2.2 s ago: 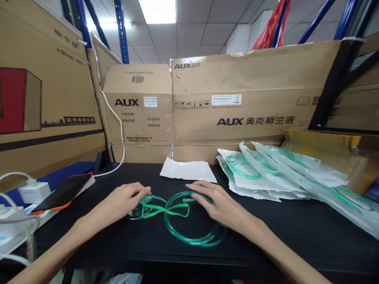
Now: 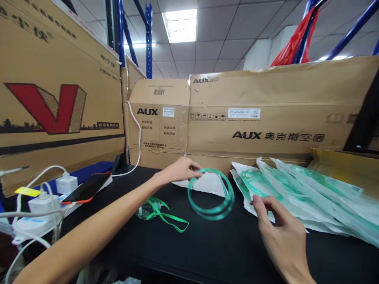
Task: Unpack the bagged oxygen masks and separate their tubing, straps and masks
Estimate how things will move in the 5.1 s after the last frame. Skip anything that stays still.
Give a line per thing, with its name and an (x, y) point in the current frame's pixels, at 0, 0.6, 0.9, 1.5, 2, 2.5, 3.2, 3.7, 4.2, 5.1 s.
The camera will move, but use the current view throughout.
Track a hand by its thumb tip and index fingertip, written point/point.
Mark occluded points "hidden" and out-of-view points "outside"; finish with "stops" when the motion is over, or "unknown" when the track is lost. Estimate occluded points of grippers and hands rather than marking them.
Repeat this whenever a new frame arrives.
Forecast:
coiled green oxygen tubing: (211, 194) (156, 173) (154, 176) stops
clear oxygen mask: (148, 210) (148, 210) (148, 210) (190, 213) (203, 200) (203, 206) (204, 208) (207, 210) (204, 211) (205, 213)
green elastic strap: (169, 217) (169, 217) (169, 217) (197, 233) (210, 227) (209, 236) (206, 246) (197, 247) (194, 248) (189, 247)
metal nose clip: (140, 211) (140, 211) (140, 211) (194, 208) (200, 190) (210, 200) (211, 202) (211, 202) hidden hidden
left hand: (200, 175)/(201, 176) (152, 166)/(149, 164) (164, 184)/(160, 184) (197, 224)/(200, 206) (201, 194)/(194, 187) (208, 218)/(203, 220) (204, 216)/(201, 219) (204, 217)/(203, 218) (200, 209)/(195, 210) (190, 206)/(187, 210)
right hand: (251, 198)/(253, 209) (234, 208)/(236, 216) (231, 210)/(232, 217) (195, 211)/(192, 200) (207, 199)/(206, 193) (201, 205)/(199, 197) (202, 203)/(200, 201) (203, 204)/(201, 202) (201, 205)/(198, 201) (203, 203)/(202, 203)

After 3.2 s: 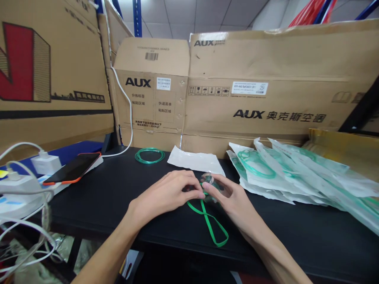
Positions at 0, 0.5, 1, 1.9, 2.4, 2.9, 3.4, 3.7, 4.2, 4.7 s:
clear oxygen mask: (208, 186) (211, 188) (208, 189) (209, 191) (207, 191) (204, 191) (218, 186) (218, 187) (216, 191) (215, 192)
green elastic strap: (211, 223) (199, 225) (197, 225) (191, 224) (191, 223) (192, 227) (185, 217) (193, 222) (146, 189) (129, 189)
metal nose clip: (211, 180) (211, 180) hidden hidden hidden hidden hidden hidden hidden (202, 186)
left hand: (204, 193)/(200, 196) (205, 194)/(203, 195) (200, 187)/(194, 188) (190, 184)/(186, 188) (192, 185)/(188, 189) (195, 186)/(191, 188) (186, 186)/(183, 186) (196, 226)/(193, 187) (143, 194)/(147, 180) (204, 176)/(197, 192)
right hand: (204, 181)/(201, 179) (203, 182)/(201, 180) (203, 183)/(198, 179) (204, 181)/(202, 181) (203, 183)/(200, 182) (199, 186)/(198, 183) (211, 178)/(212, 179) (210, 179)/(210, 178) (203, 185)/(202, 180) (199, 193)/(201, 180)

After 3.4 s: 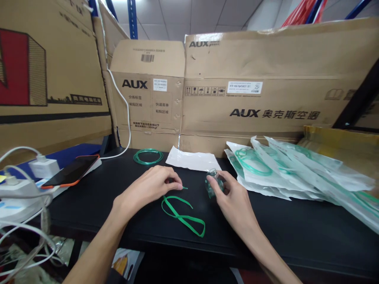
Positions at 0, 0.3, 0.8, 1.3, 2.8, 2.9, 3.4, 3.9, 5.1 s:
clear oxygen mask: (214, 184) (212, 185) (208, 188) (208, 190) (205, 185) (206, 185) (205, 185) (206, 187) (208, 187)
green elastic strap: (182, 215) (191, 219) (145, 189) (126, 190) stops
metal nose clip: hidden hidden hidden (200, 185) (205, 181) (206, 180) (205, 177) (205, 181) (198, 184)
left hand: (184, 186)/(181, 186) (194, 224)/(192, 186) (142, 194)/(146, 180) (201, 175)/(195, 191) (204, 177)/(201, 178) (206, 179)/(204, 181) (206, 181)/(207, 185) (207, 184)/(206, 187) (203, 191)/(205, 178)
right hand: (208, 177)/(210, 178) (207, 178)/(207, 177) (200, 184)/(199, 179) (196, 192)/(198, 179) (205, 180)/(201, 172) (206, 180)/(203, 170) (207, 180)/(202, 168) (206, 181)/(201, 170) (205, 193)/(203, 180)

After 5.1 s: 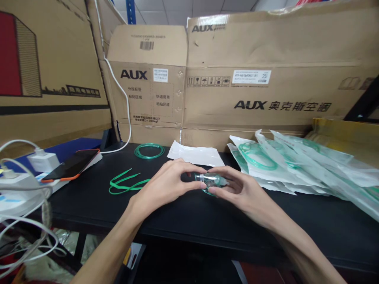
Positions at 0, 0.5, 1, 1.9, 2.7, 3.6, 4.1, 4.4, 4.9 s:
clear oxygen mask: (212, 181) (213, 181) (212, 186) (193, 180) (173, 168) stops
metal nose clip: (201, 178) (202, 176) (201, 178) hidden (171, 204) (167, 202) stops
white and clear packaging bag: (329, 158) (329, 158) (329, 158) (329, 158) (329, 158) (329, 158) (334, 142) (337, 134) (268, 113)
left hand: (206, 185)/(209, 172) (207, 182)/(208, 170) (205, 184)/(210, 173) (176, 213)/(172, 211) (176, 216)/(178, 200) (171, 207)/(174, 193) (170, 205)/(174, 192) (171, 203)/(175, 194) (194, 156)/(209, 170)
right hand: (210, 187)/(206, 174) (211, 182)/(206, 172) (209, 191)/(205, 180) (195, 185)/(190, 174) (172, 171)/(170, 158) (265, 130)/(262, 127) unknown

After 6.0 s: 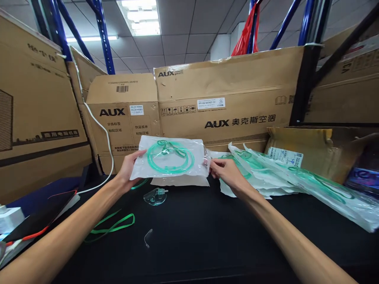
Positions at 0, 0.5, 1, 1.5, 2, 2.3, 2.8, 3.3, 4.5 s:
white and clear packaging bag: (172, 158) (183, 168) (164, 156) (176, 170) (181, 176) (181, 177) (177, 176) stops
coiled green oxygen tubing: (170, 158) (181, 169) (213, 150) (219, 145) (215, 148) (211, 149) (206, 199) (213, 247) (201, 245)
clear oxygen mask with green strap: (172, 152) (187, 162) (220, 151) (227, 148) (223, 149) (204, 145) (194, 197) (193, 218) (191, 219)
left hand: (148, 151)/(154, 153) (162, 154)/(167, 162) (145, 153)/(146, 157) (159, 160)/(157, 157) (193, 175)/(182, 170) (189, 178)/(183, 173) (176, 164)/(179, 164) (197, 234)/(194, 206) (188, 229)/(183, 224)
right hand: (204, 161)/(210, 172) (196, 168)/(199, 172) (223, 148)/(224, 151) (231, 144)/(230, 147) (227, 145)/(226, 148) (226, 145)/(223, 148) (226, 183)/(224, 187) (219, 205)/(219, 209) (213, 260)/(209, 250)

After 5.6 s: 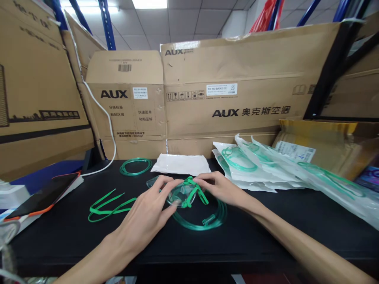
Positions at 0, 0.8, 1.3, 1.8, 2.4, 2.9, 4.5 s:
coiled green oxygen tubing: (200, 210) (202, 212) (200, 211) (200, 208) (210, 206) (209, 216) (136, 163)
clear oxygen mask with green strap: (184, 195) (180, 204) (176, 209) (175, 212) (184, 199) (190, 189) (241, 223)
left hand: (177, 199)/(183, 183) (193, 185)/(196, 203) (189, 188)/(190, 211) (180, 205)/(174, 209) (216, 208)/(203, 198) (250, 230)/(230, 210) (127, 158)/(125, 157)
right hand: (194, 179)/(191, 188) (198, 191)/(191, 193) (194, 194)/(189, 202) (195, 192)/(195, 202) (215, 189)/(205, 186) (239, 197)/(232, 196) (233, 208)/(226, 203)

